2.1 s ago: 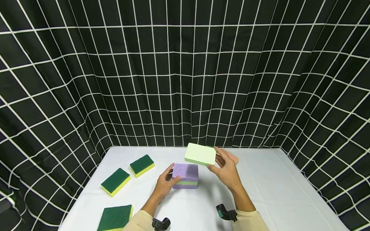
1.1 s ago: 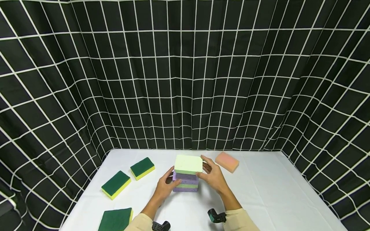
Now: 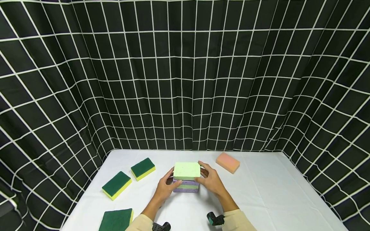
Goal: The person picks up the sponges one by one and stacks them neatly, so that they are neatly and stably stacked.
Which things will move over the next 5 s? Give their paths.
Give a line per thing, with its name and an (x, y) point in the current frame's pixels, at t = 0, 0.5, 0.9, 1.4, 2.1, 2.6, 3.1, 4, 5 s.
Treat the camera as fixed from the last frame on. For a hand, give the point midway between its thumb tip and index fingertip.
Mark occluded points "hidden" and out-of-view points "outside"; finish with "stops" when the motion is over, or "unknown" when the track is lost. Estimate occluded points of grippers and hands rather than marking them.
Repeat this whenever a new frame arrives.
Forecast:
right hand: (200, 170) (200, 171) (200, 171) (201, 171) (201, 172) (202, 168) (211, 154) (235, 148) (243, 160)

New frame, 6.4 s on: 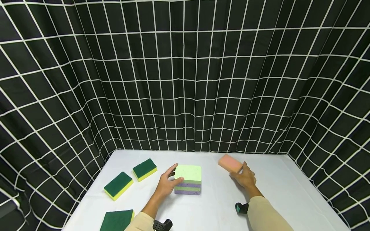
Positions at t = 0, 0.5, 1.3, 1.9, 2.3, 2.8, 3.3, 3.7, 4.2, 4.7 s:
peach-orange sponge: (230, 164) (231, 164) (232, 160) (233, 157) (231, 155) (227, 154) (217, 155) (207, 158) (195, 164) (190, 168)
right hand: (242, 168) (243, 168) (245, 165) (246, 162) (245, 160) (241, 159) (231, 159) (221, 161) (209, 165) (203, 168)

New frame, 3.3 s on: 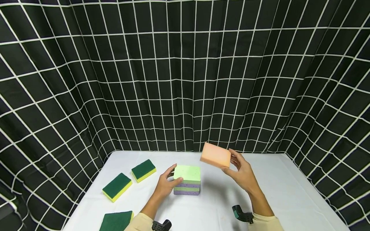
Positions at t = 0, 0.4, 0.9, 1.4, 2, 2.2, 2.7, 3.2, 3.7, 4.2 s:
peach-orange sponge: (216, 155) (205, 158) (193, 164) (189, 168) stops
left hand: (182, 171) (182, 171) (182, 172) (182, 172) (182, 172) (182, 172) (182, 172) (181, 173) (172, 168) (152, 171)
right hand: (229, 159) (219, 160) (207, 165) (202, 168) stops

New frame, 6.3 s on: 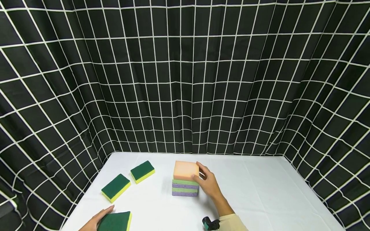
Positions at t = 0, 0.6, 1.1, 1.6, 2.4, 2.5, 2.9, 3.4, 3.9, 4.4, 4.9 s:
green and yellow scouring sponge: (114, 223) (116, 217) (118, 215) (128, 197) (149, 171) (153, 168) (165, 162) (173, 161) (181, 161) (183, 164) (185, 166)
left hand: (115, 217) (114, 217) (116, 215) (125, 199) (146, 172) (150, 169) (161, 162) (170, 159) (179, 159) (181, 161) (182, 163)

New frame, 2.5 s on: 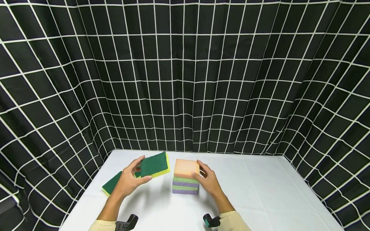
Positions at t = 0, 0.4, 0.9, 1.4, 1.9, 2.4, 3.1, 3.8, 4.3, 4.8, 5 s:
green and yellow scouring sponge: (155, 166) (166, 160) (175, 159) (183, 160) (185, 162) (186, 165) stops
left hand: (152, 167) (162, 160) (171, 157) (180, 158) (182, 160) stops

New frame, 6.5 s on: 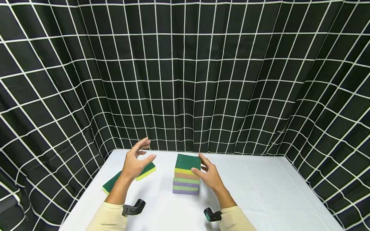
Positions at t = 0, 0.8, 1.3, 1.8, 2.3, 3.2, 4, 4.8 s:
green and yellow scouring sponge: (112, 184) (112, 184) (112, 184) (112, 184) (112, 184) (117, 184) (119, 177) (137, 164)
left hand: (154, 147) (127, 156) (119, 165) (117, 173) (114, 177) (112, 189) (113, 182) (132, 166)

